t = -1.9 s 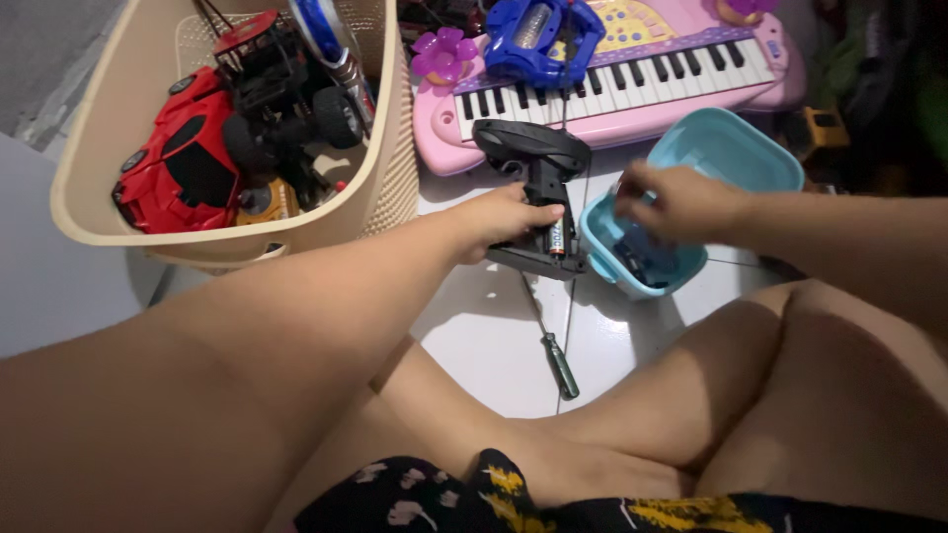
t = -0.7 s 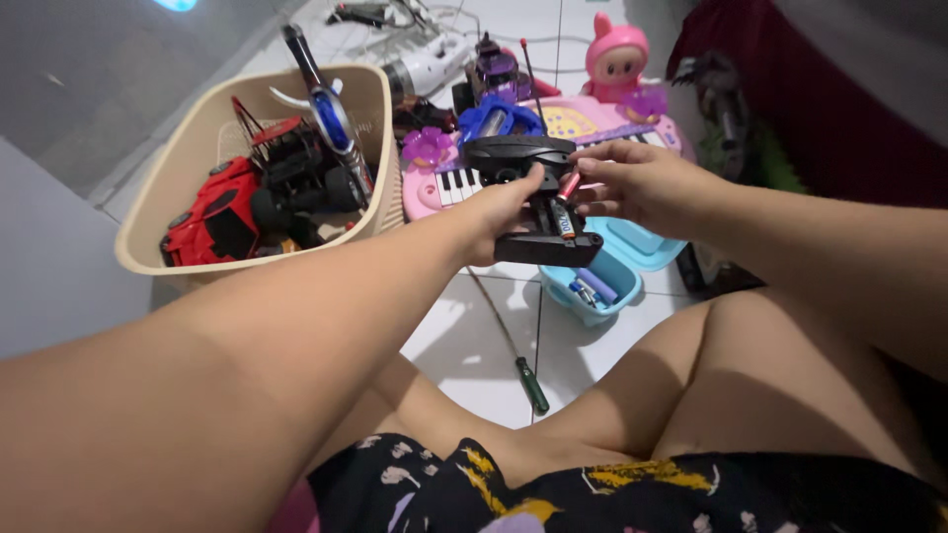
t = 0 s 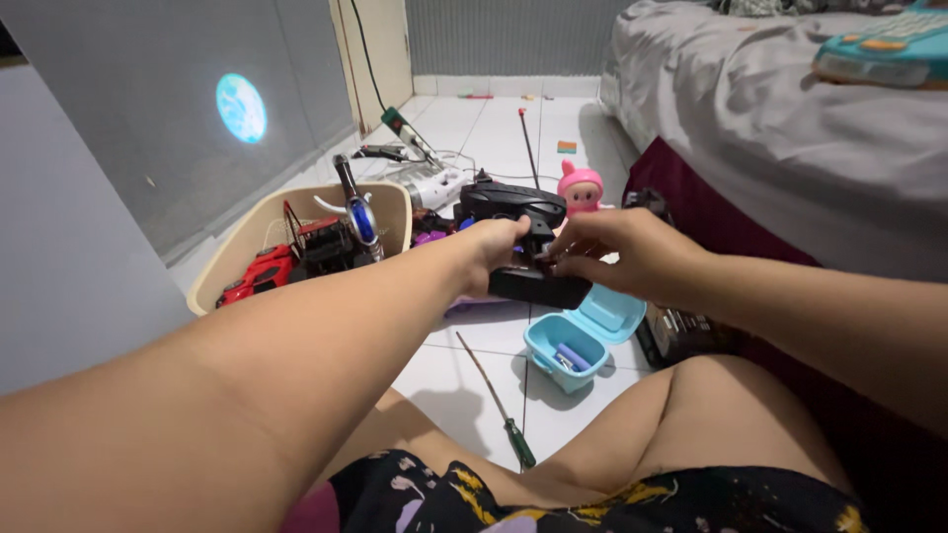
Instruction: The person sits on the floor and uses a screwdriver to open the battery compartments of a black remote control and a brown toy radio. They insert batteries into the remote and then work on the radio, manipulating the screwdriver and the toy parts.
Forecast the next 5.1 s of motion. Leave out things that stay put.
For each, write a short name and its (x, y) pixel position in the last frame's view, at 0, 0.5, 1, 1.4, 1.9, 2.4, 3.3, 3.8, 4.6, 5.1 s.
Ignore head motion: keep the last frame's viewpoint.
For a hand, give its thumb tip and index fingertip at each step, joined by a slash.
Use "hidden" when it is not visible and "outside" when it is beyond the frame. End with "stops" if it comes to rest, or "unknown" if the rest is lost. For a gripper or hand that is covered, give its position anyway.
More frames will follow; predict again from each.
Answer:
black remote control with antenna: (527, 240) (539, 235) (549, 235) (549, 242) (555, 235) (544, 225) (519, 223) (516, 213) stops
left hand: (529, 218)/(549, 244) (535, 217)/(559, 242) (545, 217)/(564, 244) (546, 224)/(564, 252) (548, 221)/(565, 246) (557, 240)/(560, 231) (531, 219)/(543, 230) (524, 201)/(540, 222) (544, 215)/(548, 225) (545, 223)/(552, 231)
right hand: (569, 271)/(558, 255) (564, 266)/(566, 230) (575, 264)/(564, 239) (569, 270)/(564, 242) (566, 264)/(577, 239) (589, 239)/(580, 251) (579, 254)/(548, 227) (554, 260)/(564, 234) (561, 229)/(549, 235) (555, 244)/(542, 244)

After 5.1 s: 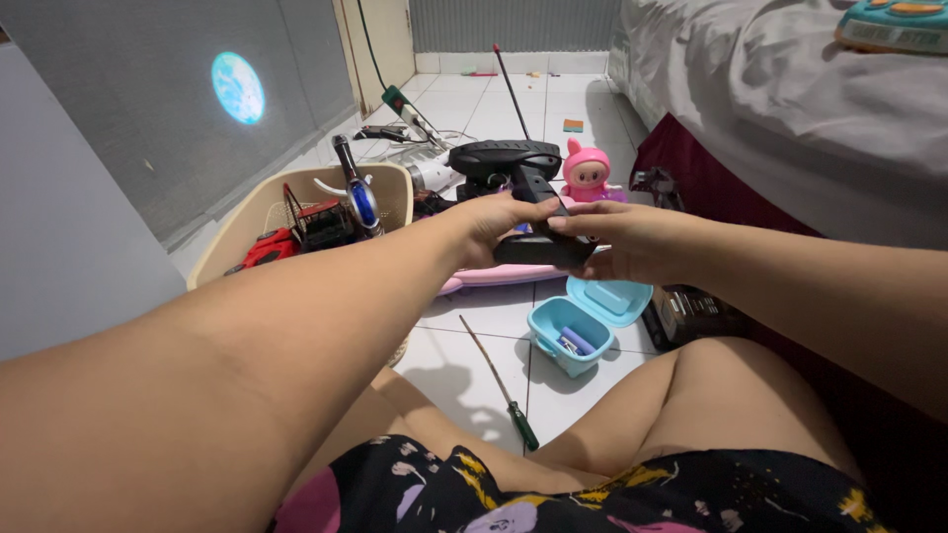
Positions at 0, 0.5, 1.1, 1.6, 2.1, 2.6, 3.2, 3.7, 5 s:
black remote control with antenna: (527, 190) (528, 189) (534, 186) (548, 192) (539, 190) (536, 190) (517, 182) (546, 230) (516, 241)
left hand: (553, 201)/(560, 209) (550, 197)/(549, 201) (553, 203)/(554, 204) (561, 206)/(562, 208) (553, 193)/(557, 205) (559, 211)/(560, 210) (545, 196)/(543, 199) (540, 221)/(517, 243) (559, 223)/(546, 214)
right hand: (563, 222)/(550, 222) (560, 222)/(554, 224) (557, 225)/(550, 237) (548, 237)/(555, 245) (586, 194)/(567, 224) (570, 222)/(556, 232) (567, 216)/(554, 221) (592, 228)/(590, 227) (573, 210)/(566, 213)

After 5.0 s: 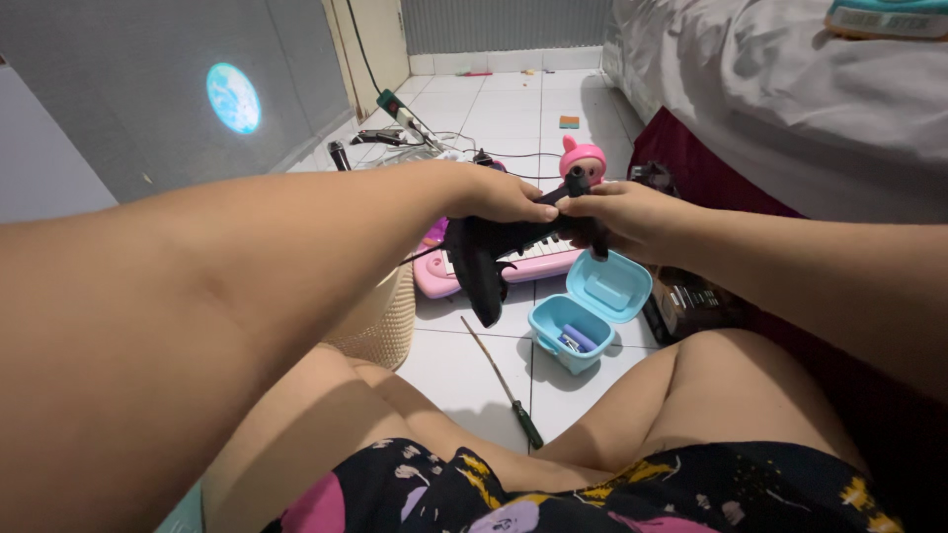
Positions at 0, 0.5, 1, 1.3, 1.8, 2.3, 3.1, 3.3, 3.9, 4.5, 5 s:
black remote control with antenna: (511, 237) (488, 283) (461, 323) (472, 320) (466, 311) (444, 238) (428, 228) (437, 236) (424, 252) (425, 284) (426, 291)
green-handled screwdriver: (504, 385) (504, 385) (504, 385) (513, 372) (505, 287) (571, 198) (607, 162) (594, 172) (585, 190) (583, 237) (578, 237)
left hand: (553, 217)/(540, 209) (520, 280)/(499, 272) (494, 313)/(479, 317) (498, 301)/(490, 311) (487, 297)/(481, 301) (466, 232)/(437, 223) (455, 216)/(428, 210) (458, 222)/(427, 217) (449, 236)/(426, 228) (451, 273)/(421, 260) (450, 278)/(422, 266)
right hand: (567, 204)/(560, 207) (562, 217)/(538, 243) (531, 366)/(534, 369) (522, 415)/(535, 399) (524, 307)/(524, 318) (593, 196)/(603, 215) (644, 180)/(649, 180) (642, 191)/(648, 191) (629, 207)/(634, 207) (624, 253)/(642, 226) (624, 252)/(645, 239)

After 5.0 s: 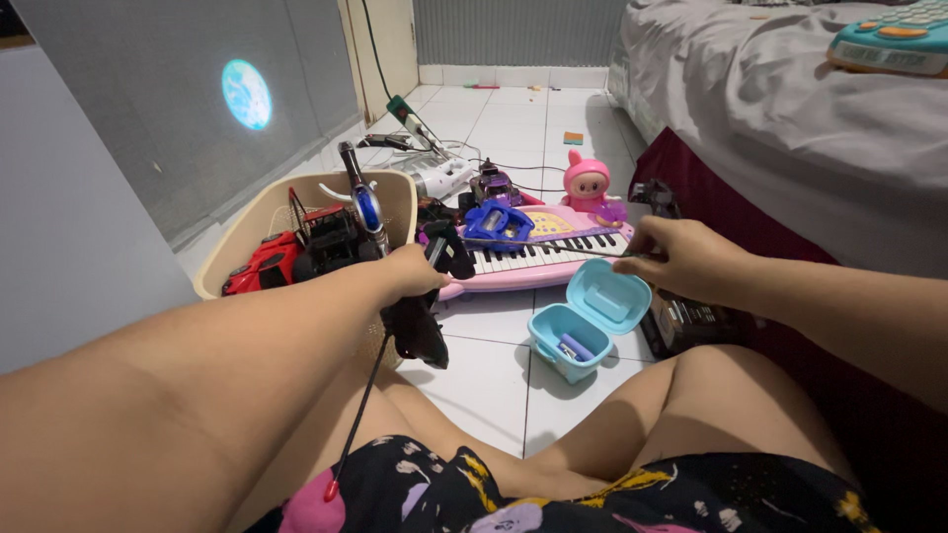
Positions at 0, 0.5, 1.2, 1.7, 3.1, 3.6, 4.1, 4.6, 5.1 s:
black remote control with antenna: (424, 296) (431, 278) (435, 257) (434, 257) (430, 275) (429, 276) (423, 287) stops
green-handled screwdriver: (575, 250) (585, 231) (589, 216) (588, 220) (578, 241) (580, 233) (576, 246) stops
left hand: (448, 285)/(422, 271) (459, 264)/(431, 237) (462, 245)/(431, 231) (461, 244)/(434, 230) (454, 263)/(424, 252) (452, 263)/(431, 248) (449, 277)/(422, 261) (446, 278)/(420, 270) (448, 276)/(425, 269)
right hand: (617, 268)/(637, 257) (638, 243)/(653, 254) (639, 243)/(662, 227) (639, 242)/(657, 225) (634, 261)/(655, 246) (632, 261)/(652, 244) (631, 273)/(646, 256) (626, 267)/(641, 259) (626, 261)/(635, 262)

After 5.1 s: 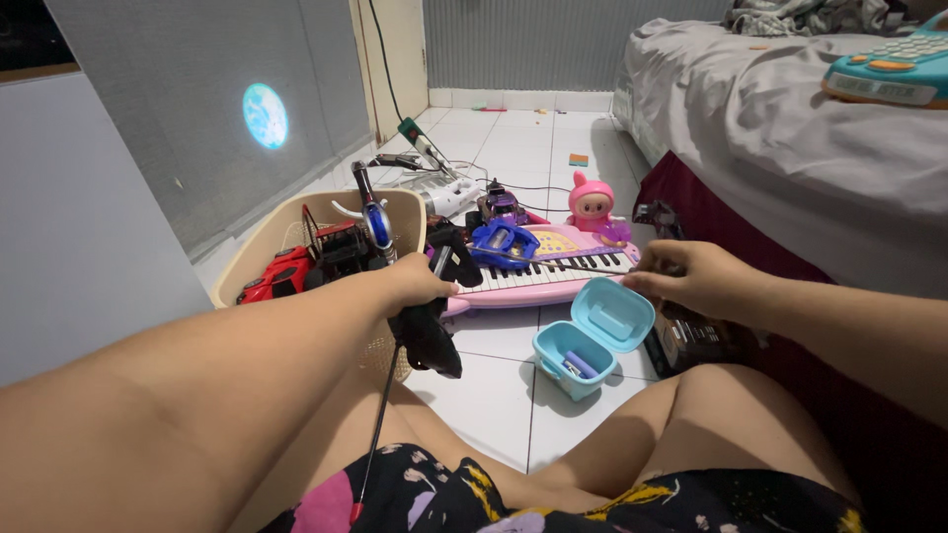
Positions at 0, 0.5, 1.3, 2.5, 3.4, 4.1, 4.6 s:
black remote control with antenna: (432, 303) (437, 298) (449, 285) (463, 251) (484, 261) (402, 279) (406, 269)
green-handled screwdriver: (584, 268) (581, 265) (593, 250) (578, 313) (478, 405) stops
left hand: (456, 292)/(433, 285) (458, 286)/(442, 280) (468, 263)/(465, 266) (466, 217)/(466, 234) (469, 235)/(469, 248) (384, 244)/(392, 252) (400, 236)/(401, 243)
right hand: (631, 281)/(640, 282) (638, 280)/(643, 300) (643, 248)/(640, 291) (606, 314)/(604, 337) (520, 288)/(509, 323) (424, 232)/(417, 248) (424, 223)/(417, 230)

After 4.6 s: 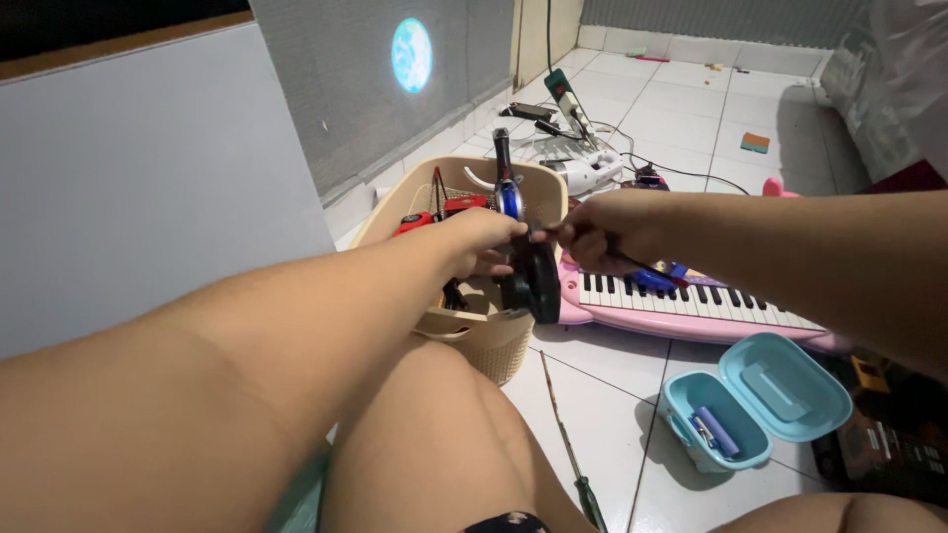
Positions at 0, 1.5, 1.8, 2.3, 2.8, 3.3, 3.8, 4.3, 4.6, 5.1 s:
red loose batteries: hidden hidden hidden hidden hidden hidden (596, 227) (695, 410) stops
left hand: (522, 227)/(521, 234) (456, 319)/(460, 317) (458, 321)/(459, 319) (466, 301)/(468, 297) (463, 309)/(475, 305) (471, 240)/(486, 248) (543, 173)/(572, 235) (658, 275)/(661, 311) (508, 190)/(513, 209) (428, 301)/(437, 293)
right hand: (559, 224)/(548, 234) (480, 271)/(459, 277) (487, 257)/(467, 263) (476, 262)/(463, 270) (479, 248)/(464, 259) (488, 244)/(477, 232) (601, 225)/(582, 215) (726, 375)/(712, 357) (596, 222)/(584, 214) (470, 281)/(454, 276)

